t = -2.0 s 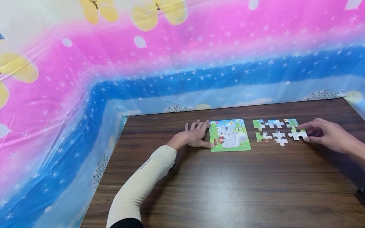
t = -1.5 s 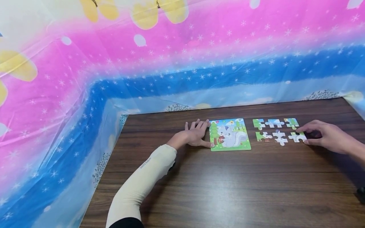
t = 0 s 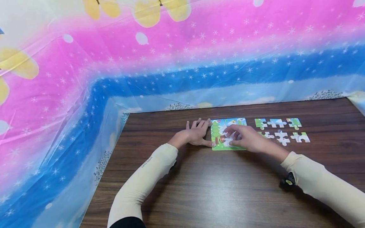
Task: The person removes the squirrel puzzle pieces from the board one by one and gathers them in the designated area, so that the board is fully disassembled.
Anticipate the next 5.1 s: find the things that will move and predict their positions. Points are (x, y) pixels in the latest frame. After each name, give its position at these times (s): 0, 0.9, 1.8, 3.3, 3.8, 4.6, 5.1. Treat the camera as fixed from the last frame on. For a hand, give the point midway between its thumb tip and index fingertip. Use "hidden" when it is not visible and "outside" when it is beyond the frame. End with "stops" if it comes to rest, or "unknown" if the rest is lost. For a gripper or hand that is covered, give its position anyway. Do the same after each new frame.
green corner puzzle piece with brown basket: (220, 141) (220, 142) (221, 141) (248, 146) (269, 153) (270, 156) (270, 156)
right hand: (222, 137) (216, 139) (216, 140) (242, 143) (261, 150) (250, 145) (230, 140)

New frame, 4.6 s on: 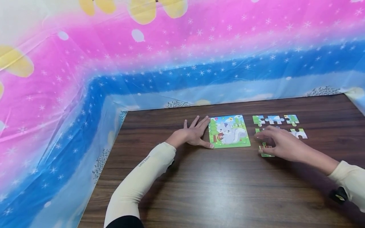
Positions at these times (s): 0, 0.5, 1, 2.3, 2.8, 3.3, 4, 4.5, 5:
right hand: (248, 142) (228, 137) (224, 137) stops

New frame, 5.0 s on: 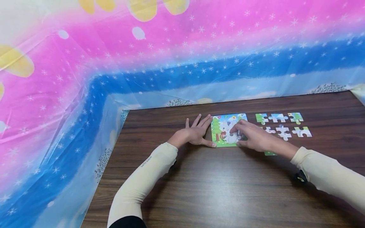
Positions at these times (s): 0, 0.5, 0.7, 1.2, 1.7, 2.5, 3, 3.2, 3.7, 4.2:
white squirrel-body edge puzzle piece: (232, 137) (232, 138) (231, 138) (231, 137) (236, 137) (288, 144) (291, 150) stops
right hand: (228, 138) (228, 137) (226, 137) (227, 135) (234, 133) (284, 140) (285, 144) (285, 145) (262, 136) (240, 135)

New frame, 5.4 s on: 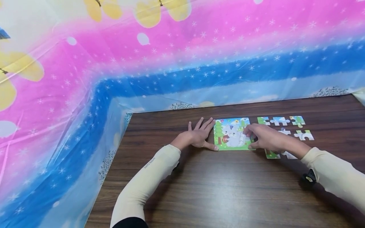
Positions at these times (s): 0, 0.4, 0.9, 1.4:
green and white corner puzzle piece: (248, 140) (247, 140) (260, 136) (306, 144)
right hand: (238, 140) (238, 139) (253, 135) (293, 141)

